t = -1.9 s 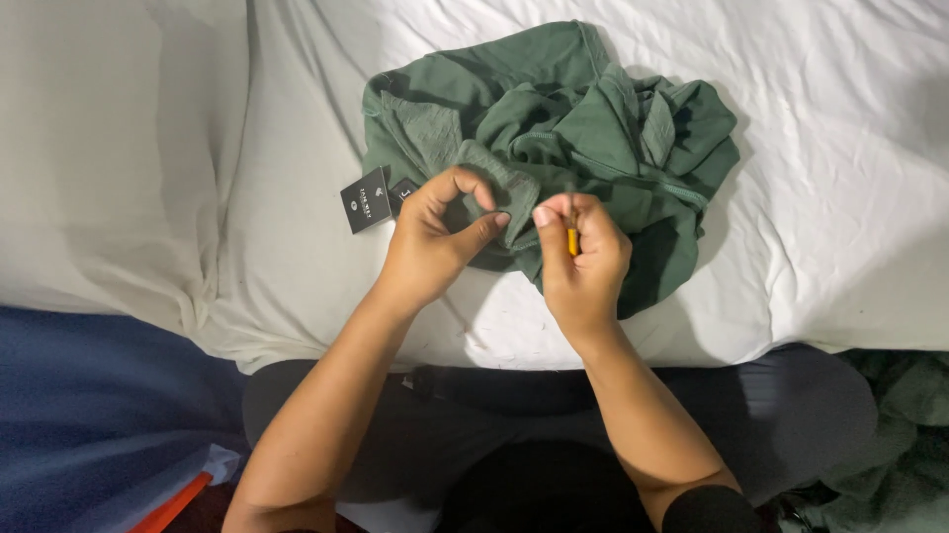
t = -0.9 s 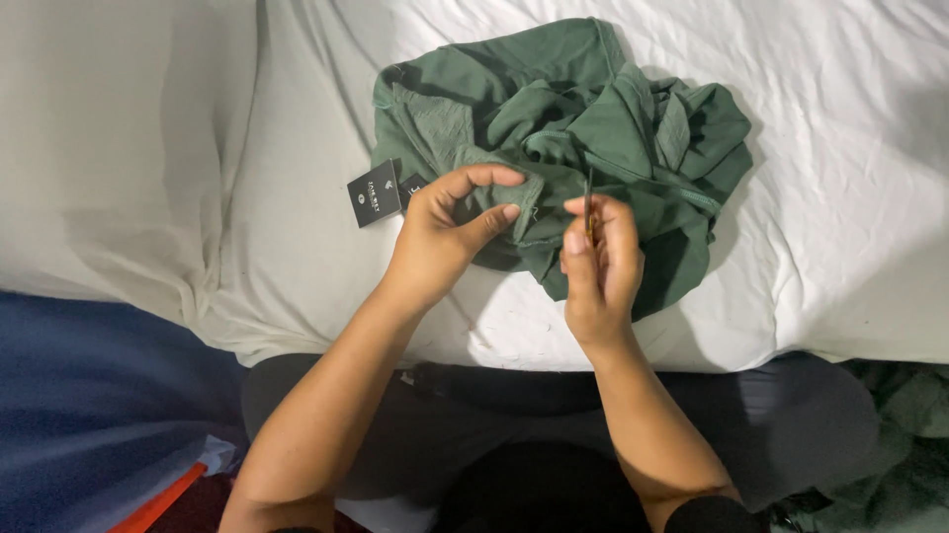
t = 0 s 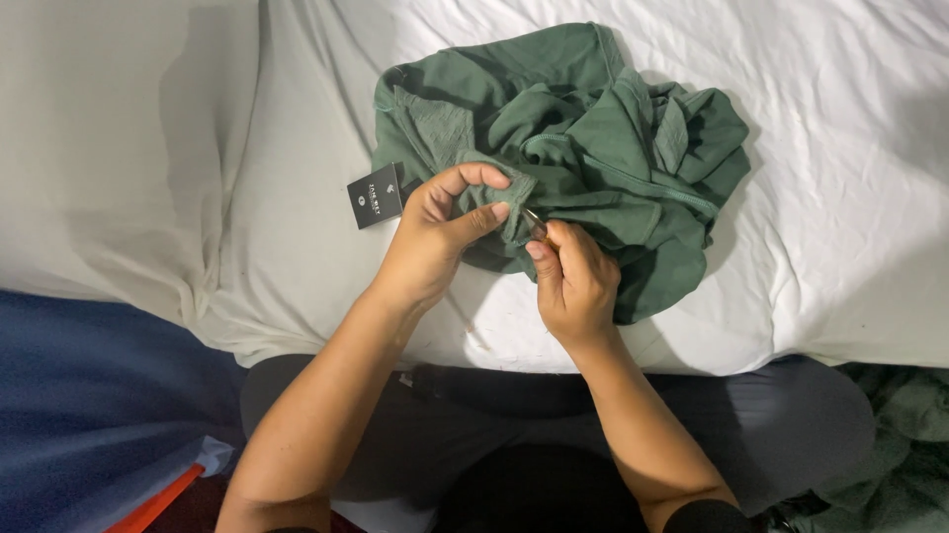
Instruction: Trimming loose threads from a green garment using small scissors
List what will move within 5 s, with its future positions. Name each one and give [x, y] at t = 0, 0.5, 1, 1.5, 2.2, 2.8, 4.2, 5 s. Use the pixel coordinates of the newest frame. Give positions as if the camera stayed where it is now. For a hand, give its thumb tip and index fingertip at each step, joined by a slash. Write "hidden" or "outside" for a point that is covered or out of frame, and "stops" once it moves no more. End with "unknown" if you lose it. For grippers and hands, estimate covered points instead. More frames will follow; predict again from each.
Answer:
small yellow-handled thread scissors: [546, 235] [557, 243] [557, 237] [567, 241] [557, 242] [556, 238] [580, 245] [566, 248]
left hand: [507, 209]/[504, 182] [522, 215]/[510, 181] [520, 214]/[507, 183] [532, 228]/[505, 169] [509, 199]/[506, 165] [512, 219]/[515, 189] [529, 225]/[523, 184] [522, 230]/[520, 184]
right hand: [535, 245]/[541, 231] [536, 254]/[557, 234] [536, 246]/[557, 228] [554, 249]/[562, 233] [541, 250]/[555, 231] [540, 244]/[553, 228] [561, 251]/[580, 233] [553, 256]/[567, 239]

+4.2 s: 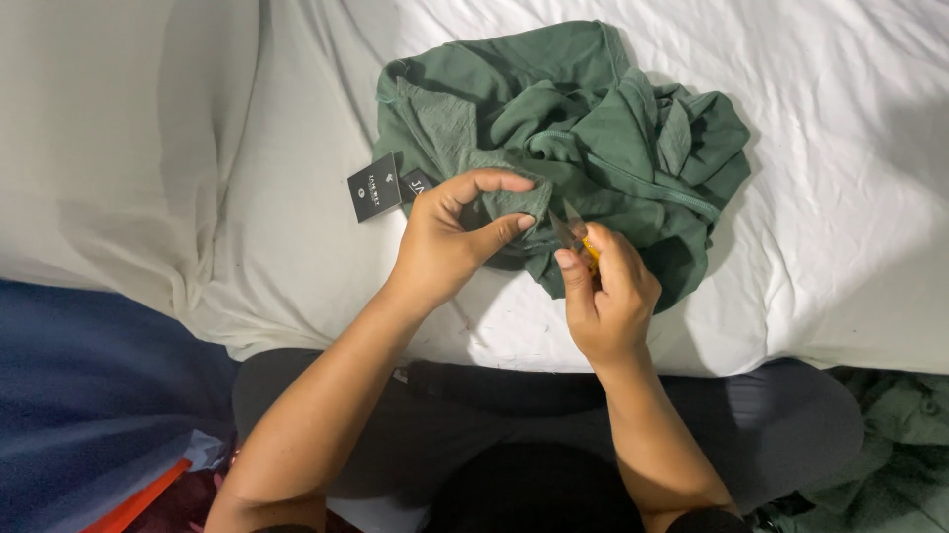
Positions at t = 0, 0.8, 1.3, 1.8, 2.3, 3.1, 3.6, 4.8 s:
small yellow-handled thread scissors: [583, 244] [569, 246] [570, 244] [566, 254] [556, 247] [563, 254] [604, 229] [608, 194]
left hand: [533, 222]/[529, 181] [525, 227]/[524, 181] [528, 225]/[528, 177] [529, 220]/[523, 165] [520, 215]/[516, 161] [521, 215]/[514, 161] [535, 239]/[528, 149] [499, 210]/[501, 162]
right hand: [565, 249]/[583, 232] [555, 255]/[570, 238] [557, 248]/[570, 233] [550, 262]/[565, 243] [536, 258]/[554, 236] [526, 244]/[540, 228] [566, 214]/[567, 214] [583, 186]/[583, 148]

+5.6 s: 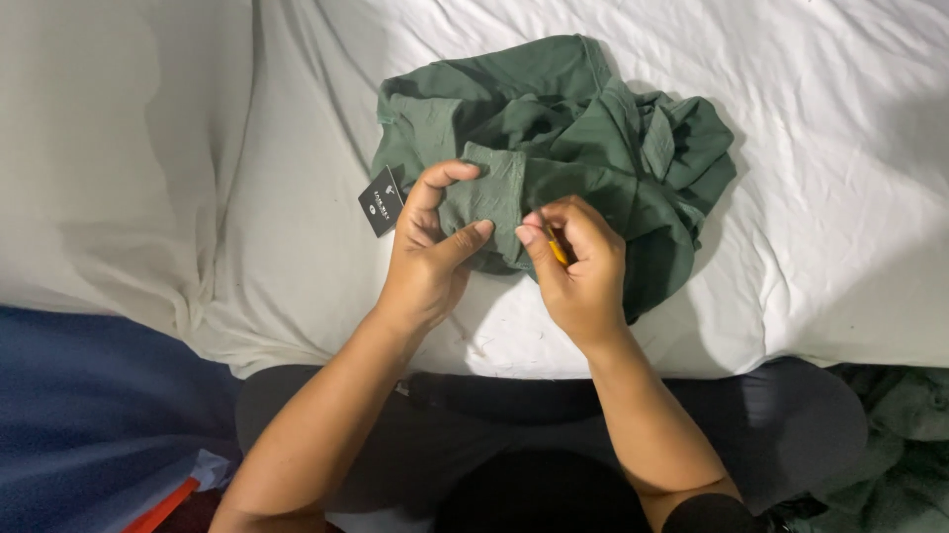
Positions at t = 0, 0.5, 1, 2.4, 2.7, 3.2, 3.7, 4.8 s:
small yellow-handled thread scissors: [555, 244] [561, 236] [537, 258] [591, 254] [559, 267] [541, 266] [532, 259] [564, 262]
left hand: [488, 225]/[468, 175] [490, 224]/[470, 174] [520, 227]/[496, 219] [496, 213]/[512, 203] [506, 226]/[503, 194] [500, 222]/[497, 194] stops
right hand: [521, 225]/[527, 226] [516, 236]/[532, 221] [516, 231]/[529, 246] [566, 249]/[557, 247] [549, 274]/[557, 254] [523, 278]/[538, 257] [516, 270]/[531, 251] [544, 258]/[551, 245]

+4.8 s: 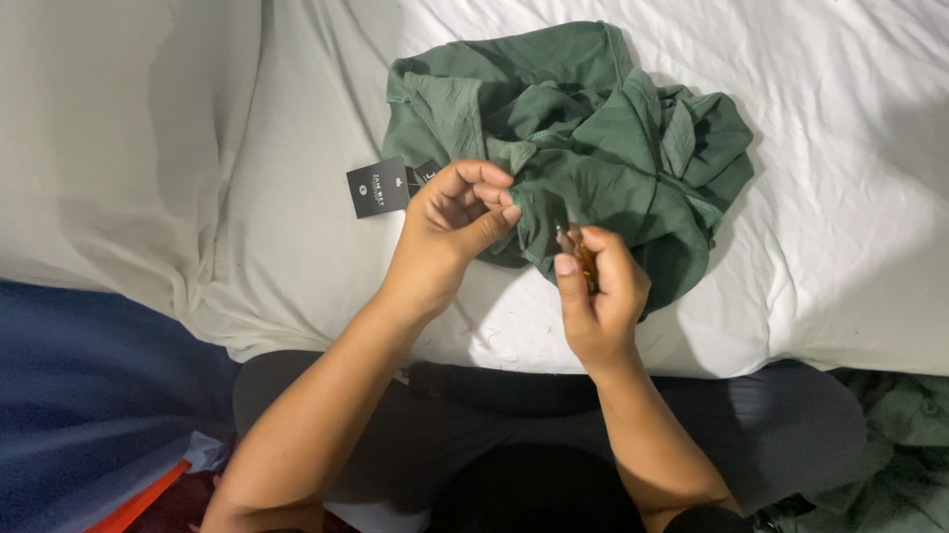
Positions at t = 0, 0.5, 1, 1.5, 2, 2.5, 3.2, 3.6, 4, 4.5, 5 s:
small yellow-handled thread scissors: [581, 258] [605, 229] [556, 273] [578, 253] [555, 259] [549, 257] [591, 249] [601, 273] [571, 229] [596, 257] [547, 233]
left hand: [521, 213]/[512, 181] [521, 225]/[514, 196] [526, 219]/[530, 202] [518, 218]/[513, 181] [515, 204]/[506, 168] [518, 206]/[507, 169] [512, 211]/[512, 173] [505, 212]/[516, 177] [522, 213]/[529, 204] [514, 209]/[525, 208] [538, 215]/[545, 210]
right hand: [563, 252]/[569, 239] [571, 207]/[565, 211] [516, 245]/[531, 231] [536, 237]/[547, 225] [533, 268]/[549, 238] [532, 265]/[550, 241] [554, 228]/[570, 210] [547, 270]/[553, 287] [542, 206]/[548, 209] [559, 234]/[559, 244] [554, 218]/[554, 219]

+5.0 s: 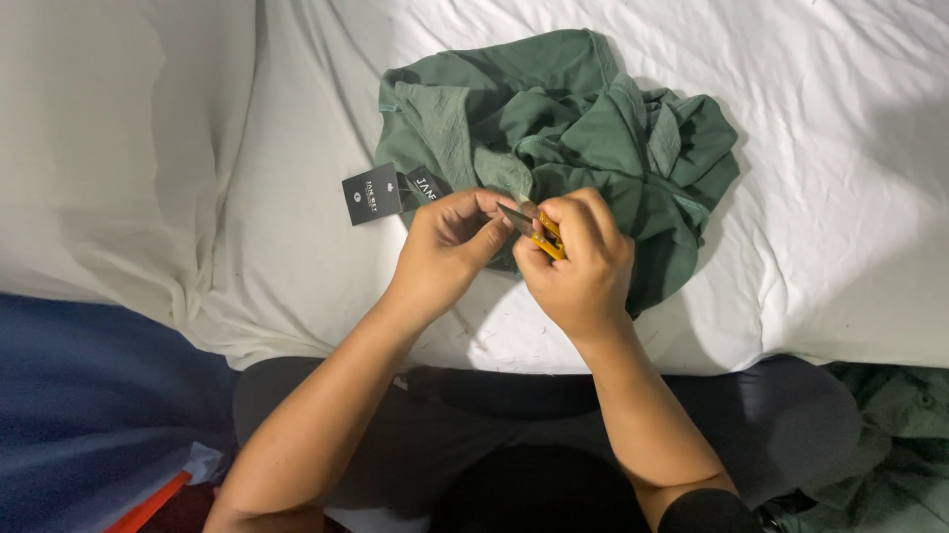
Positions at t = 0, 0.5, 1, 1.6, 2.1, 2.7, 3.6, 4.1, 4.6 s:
small yellow-handled thread scissors: [537, 234] [581, 309] [551, 266] [595, 249] [553, 264] [562, 261] [586, 209] [579, 223] [576, 243]
left hand: [527, 217]/[534, 211] [501, 215]/[513, 211] [506, 217]/[515, 216] [502, 209]/[511, 206] [504, 212]/[511, 208] [504, 211]/[511, 206] [501, 203]/[499, 179] [520, 225]/[508, 189] [515, 209]/[512, 205]
right hand: [544, 219]/[543, 220] [535, 321]/[558, 338] [533, 237]/[535, 239] [568, 234]/[570, 245] [535, 236]/[531, 242] [549, 242]/[554, 244] [558, 214]/[554, 202] [549, 226]/[554, 210] [553, 220]/[551, 228]

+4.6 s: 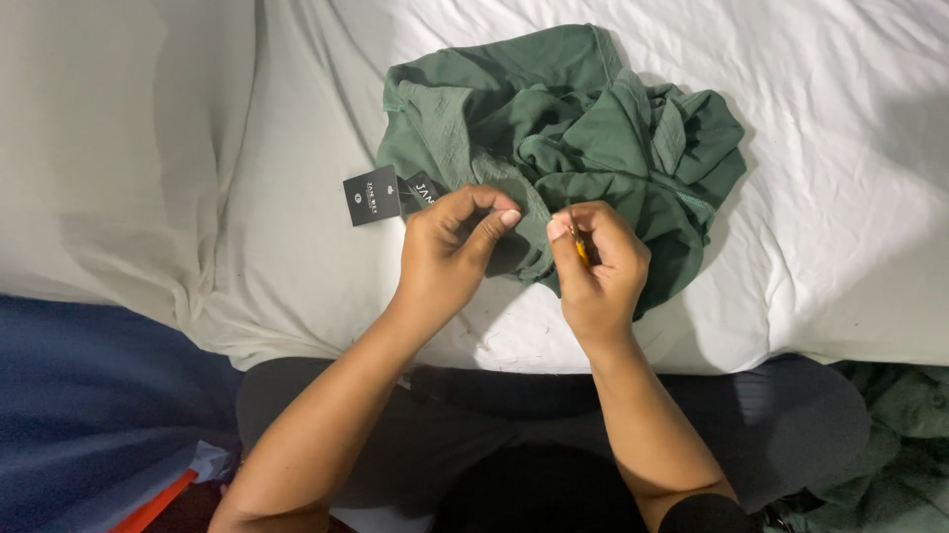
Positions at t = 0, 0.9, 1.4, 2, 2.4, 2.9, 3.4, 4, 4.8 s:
small yellow-handled thread scissors: [578, 243] [614, 224] [559, 250] [566, 240] [572, 266] [551, 207] [552, 237] [686, 177] [613, 239]
left hand: [516, 208]/[514, 204] [518, 218]/[511, 220] [531, 227]/[464, 178] [514, 250]/[498, 231] [499, 254]/[497, 246] [489, 239]/[497, 239] [478, 217]/[490, 221] [466, 216]/[476, 223] [536, 240]/[532, 238]
right hand: [555, 220]/[553, 228] [580, 222]/[576, 229] [528, 239]/[534, 234] [546, 232]/[553, 232] [543, 255]/[543, 253] [514, 195]/[510, 188] [512, 240]/[513, 220] [650, 174]/[638, 169] [582, 209]/[578, 211]

